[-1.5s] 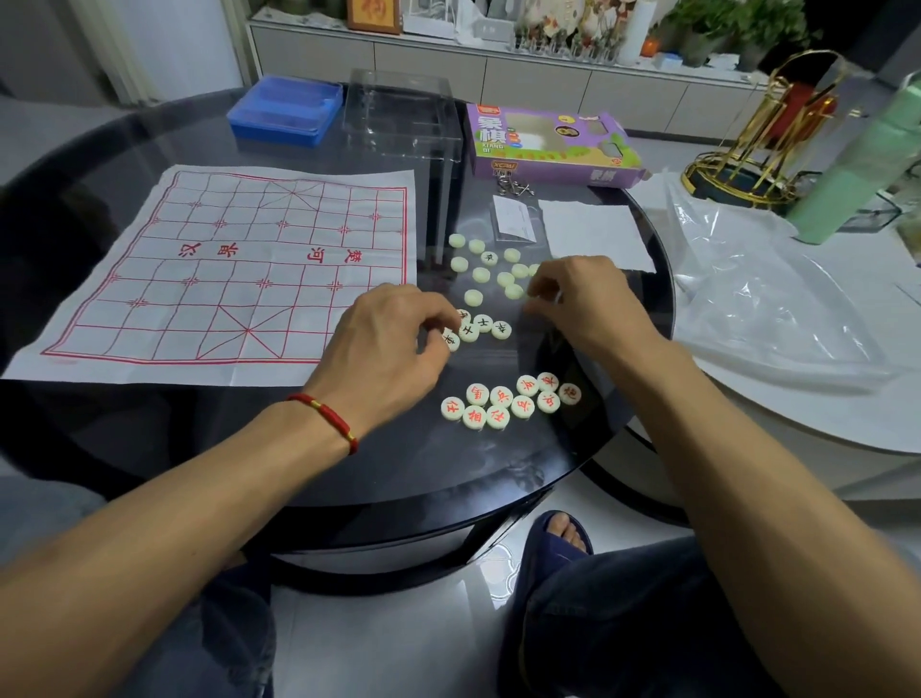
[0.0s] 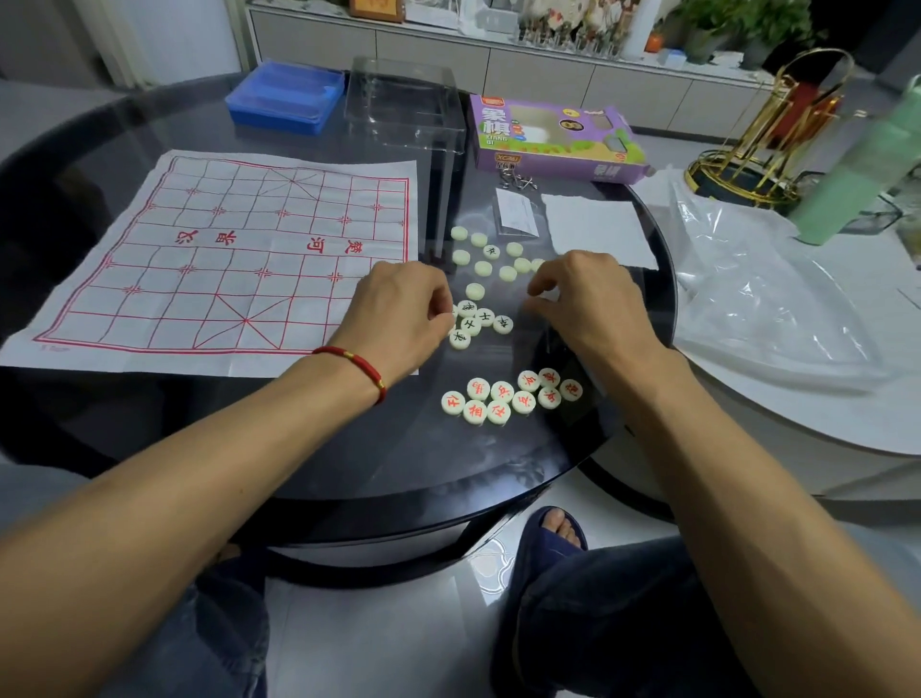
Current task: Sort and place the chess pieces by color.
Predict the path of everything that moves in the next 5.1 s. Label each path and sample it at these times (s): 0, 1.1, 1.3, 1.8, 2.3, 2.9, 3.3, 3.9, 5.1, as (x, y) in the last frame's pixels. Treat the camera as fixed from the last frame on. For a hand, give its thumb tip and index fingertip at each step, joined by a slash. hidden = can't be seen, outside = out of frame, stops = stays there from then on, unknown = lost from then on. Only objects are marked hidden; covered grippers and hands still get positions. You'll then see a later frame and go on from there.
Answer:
red-character chess piece: hidden hidden hidden hidden (486, 284) (557, 310) (578, 375) stops
left hand: (446, 306)/(446, 312) (458, 293)/(463, 288) (471, 264)/(473, 265) (485, 270)/(486, 269) (489, 263)/(498, 274) (553, 313)/(549, 298) (491, 260)/(497, 253) (548, 273)/(556, 269) (514, 312)/(519, 324)
right hand: (530, 297)/(535, 287) (501, 322)/(496, 329) (515, 310)/(508, 319) (569, 276)/(559, 287) (565, 280)/(558, 290) (562, 319)/(561, 307) (580, 374)/(579, 362) (627, 298)/(619, 303) (587, 289)/(593, 290)

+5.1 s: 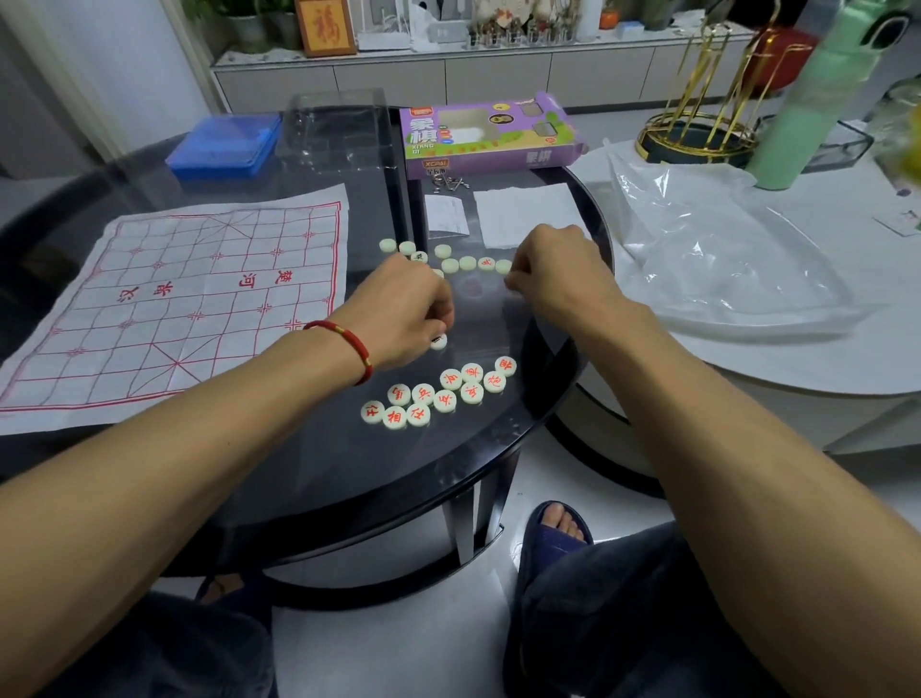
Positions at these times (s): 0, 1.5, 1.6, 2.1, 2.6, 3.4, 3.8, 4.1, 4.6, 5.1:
red-character chess piece: hidden (518, 280) (517, 286) (529, 335) (523, 353) stops
red-character chess piece: hidden hidden hidden hidden hidden hidden hidden (459, 284) (478, 296) (492, 331)
black-character chess piece: hidden hidden hidden hidden hidden hidden hidden hidden (434, 292) (443, 317)
left hand: (435, 314)/(444, 325) (469, 264)/(471, 252) (469, 263)/(471, 254) (468, 270)/(476, 268) (446, 280)/(456, 293) (442, 265)/(444, 256) (444, 278)/(441, 270) (449, 276)/(454, 272) (434, 272)/(445, 277) (443, 293)/(451, 303)
right hand: (515, 279)/(523, 279) (520, 268)/(526, 279) (526, 270)/(529, 292) (540, 321)/(541, 333) (519, 305)/(518, 310) (500, 310)/(501, 312) (457, 278)/(448, 270) (459, 291)/(458, 278) (485, 284)/(485, 296) (491, 315)/(481, 320)

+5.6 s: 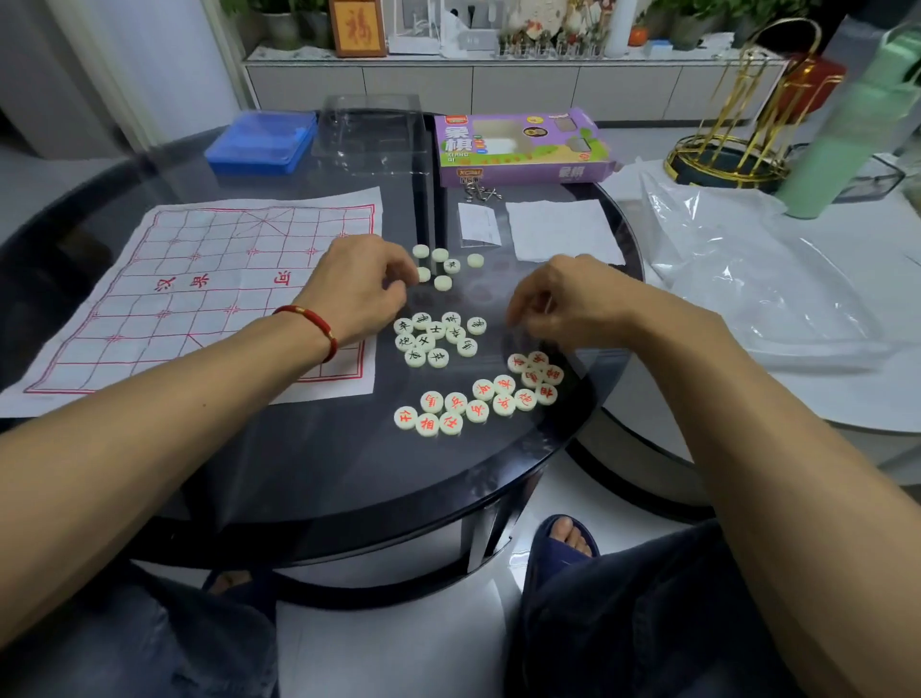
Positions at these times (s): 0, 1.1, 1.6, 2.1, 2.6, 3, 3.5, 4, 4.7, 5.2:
red-character chess piece: hidden (493, 299) (522, 345) stops
black-character chess piece: (414, 355) (414, 355) (414, 355) (414, 355) (414, 355) (414, 355) (414, 355) (414, 355) (414, 355) (430, 339)
black-character chess piece: (452, 265) (452, 265) (452, 265) (448, 287) (444, 308) (440, 303) stops
black-character chess piece: (475, 260) (475, 260) (475, 260) (478, 268) (492, 291) (480, 306) (458, 307) (458, 307) (458, 307) (461, 300)
black-character chess piece: (420, 252) (420, 252) (420, 252) (420, 252) (420, 252) (420, 252) (426, 256) (418, 275) (413, 298) (417, 301)
black-character chess piece: (440, 255) (440, 255) (440, 255) (440, 255) (440, 255) (440, 255) (444, 258) (465, 280) (477, 310) (482, 305)
left hand: (393, 276)/(413, 275) (428, 281)/(430, 284) (430, 285)/(435, 284) (447, 273)/(453, 271) (438, 292)/(450, 292) (416, 288)/(433, 284) (419, 257)/(426, 242) (414, 252)/(416, 258) (408, 328)/(432, 292) (433, 351)/(444, 286)
right hand: (535, 316)/(509, 327) (498, 286)/(500, 296) (522, 321)/(525, 329) (475, 282)/(475, 265) (504, 281)/(502, 289) (490, 295)/(486, 298) (450, 268)/(444, 260) (481, 271)/(472, 274) (442, 352)/(444, 284) (450, 365)/(442, 291)

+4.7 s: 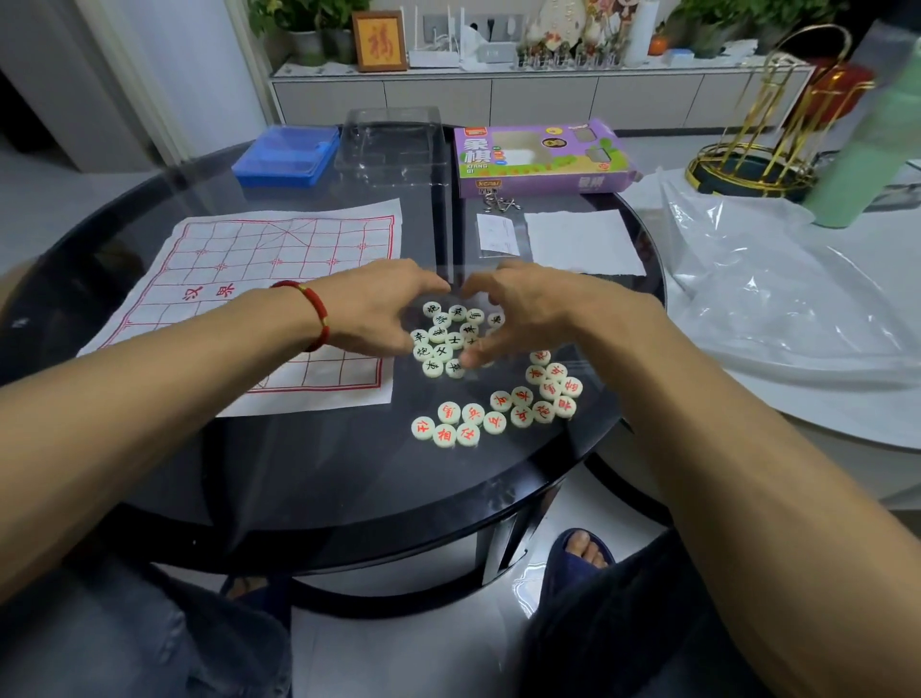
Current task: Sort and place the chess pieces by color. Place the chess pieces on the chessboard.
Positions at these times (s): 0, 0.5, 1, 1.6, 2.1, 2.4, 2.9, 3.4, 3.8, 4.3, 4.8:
red-character chess piece: (422, 427) (422, 427) (422, 427) (422, 427) (426, 426) (415, 428) (413, 424) (413, 424) (413, 424) (413, 424) (391, 435)
red-character chess piece: (495, 422) (495, 422) (495, 422) (495, 422) (495, 422) (482, 430) (479, 433) (479, 433) (479, 433) (479, 433) hidden
red-character chess piece: (501, 402) (501, 402) (501, 402) (501, 402) (501, 402) (478, 400) (465, 402) (465, 402) hidden hidden hidden
red-character chess piece: (521, 416) (521, 416) (521, 416) (521, 416) (521, 416) (507, 437) (501, 441) stops
red-character chess piece: (521, 396) (521, 396) (521, 396) (521, 396) (521, 396) (500, 405) (494, 406) hidden hidden hidden hidden
red-character chess piece: (543, 412) (543, 412) (543, 412) (543, 412) (537, 412) (513, 420) (512, 417) (512, 417) hidden hidden hidden
red-character chess piece: (564, 407) (564, 407) (564, 407) (564, 407) (543, 408) (531, 409) (533, 403) hidden hidden hidden hidden
red-character chess piece: (550, 389) (550, 389) (550, 389) (543, 392) (538, 394) (513, 393) (511, 393) hidden hidden hidden hidden
red-character chess piece: (571, 386) (571, 386) (571, 386) (565, 388) (559, 389) (534, 393) (549, 401) (450, 382) (374, 367) (282, 349) (282, 349)
red-character chess piece: (555, 371) (555, 371) (555, 371) (555, 371) (546, 376) (518, 377) (520, 376) (480, 364) (282, 336) (270, 343) (270, 343)
red-character chess piece: (535, 374) (535, 374) (535, 374) (535, 374) (535, 374) (497, 385) (490, 386) hidden hidden hidden hidden
red-character chess piece: (540, 355) (540, 355) (540, 355) (540, 355) (527, 364) (494, 371) (493, 372) hidden hidden hidden hidden
black-character chess piece: (433, 367) (448, 349) hidden hidden hidden hidden hidden hidden hidden hidden hidden
left hand: (426, 337)/(450, 301) (451, 361)/(462, 295) (426, 348)/(450, 274) (462, 361)/(472, 293) (467, 453)/(466, 370) (451, 438)/(451, 375) (401, 400)/(415, 357) (264, 376)/(279, 348) (231, 405)/(214, 351) (231, 412)/(223, 373) (204, 391)/(208, 367)
right hand: (460, 362)/(462, 294) (467, 374)/(460, 301) (483, 355)/(480, 288) (542, 402)/(539, 324) (539, 438)/(534, 353) (520, 439)/(507, 363) (529, 410)/(538, 380) (480, 372)/(492, 361) (279, 341)/(286, 327) (436, 401)/(437, 388) (396, 434)/(396, 419)

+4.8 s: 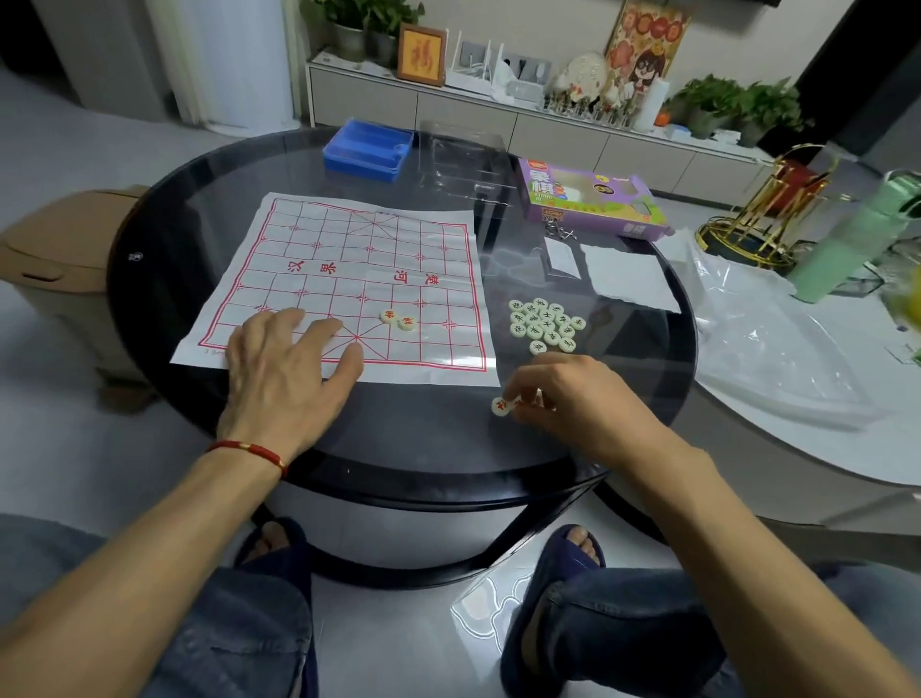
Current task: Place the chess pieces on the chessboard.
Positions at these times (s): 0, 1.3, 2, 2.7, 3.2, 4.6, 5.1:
red-character chess piece: (501, 407) (429, 327) stops
red-character chess piece: (536, 388) (536, 388) (516, 388) (353, 329) stops
right hand: (509, 406)/(505, 394) (525, 399)/(515, 374) (520, 391)/(511, 383) (362, 327)/(366, 306) (544, 416)/(549, 380) (338, 303)/(346, 289) (567, 408)/(574, 397)

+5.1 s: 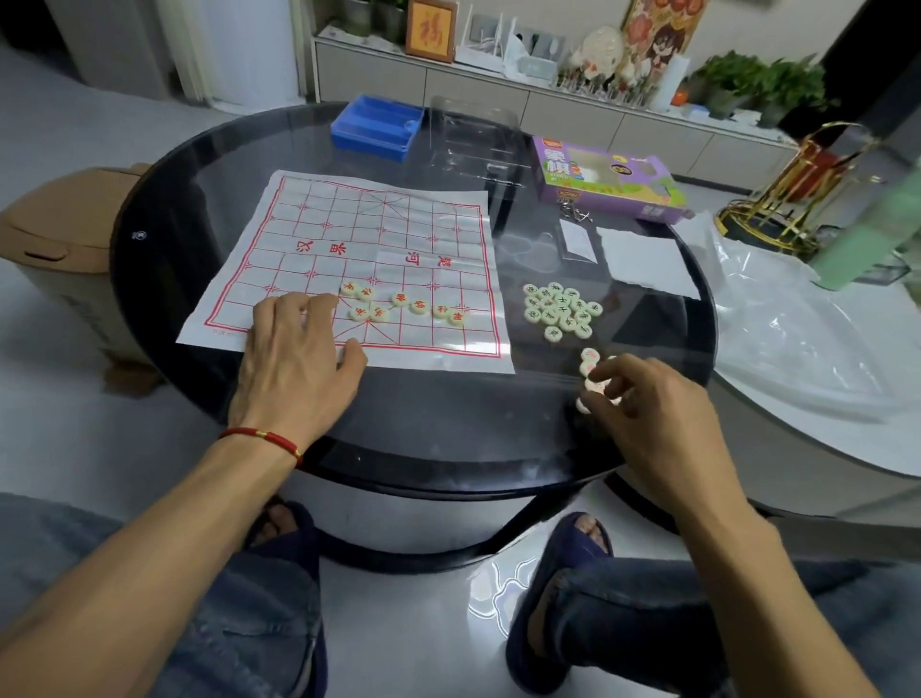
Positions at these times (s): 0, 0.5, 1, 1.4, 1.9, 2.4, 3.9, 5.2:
left hand: (351, 339)/(325, 302) (350, 339)/(325, 302) (344, 340)/(308, 304) (322, 341)/(296, 320) (334, 337)/(310, 317) (333, 335)/(309, 311) (344, 340)/(327, 320) (345, 339)/(327, 320)
right hand: (584, 396)/(592, 385) (532, 406)/(545, 399) (369, 293)/(382, 288) (305, 286)/(317, 272) (585, 357)/(586, 357) (545, 372)/(539, 367) (594, 323)/(588, 318) (545, 363)/(539, 358)

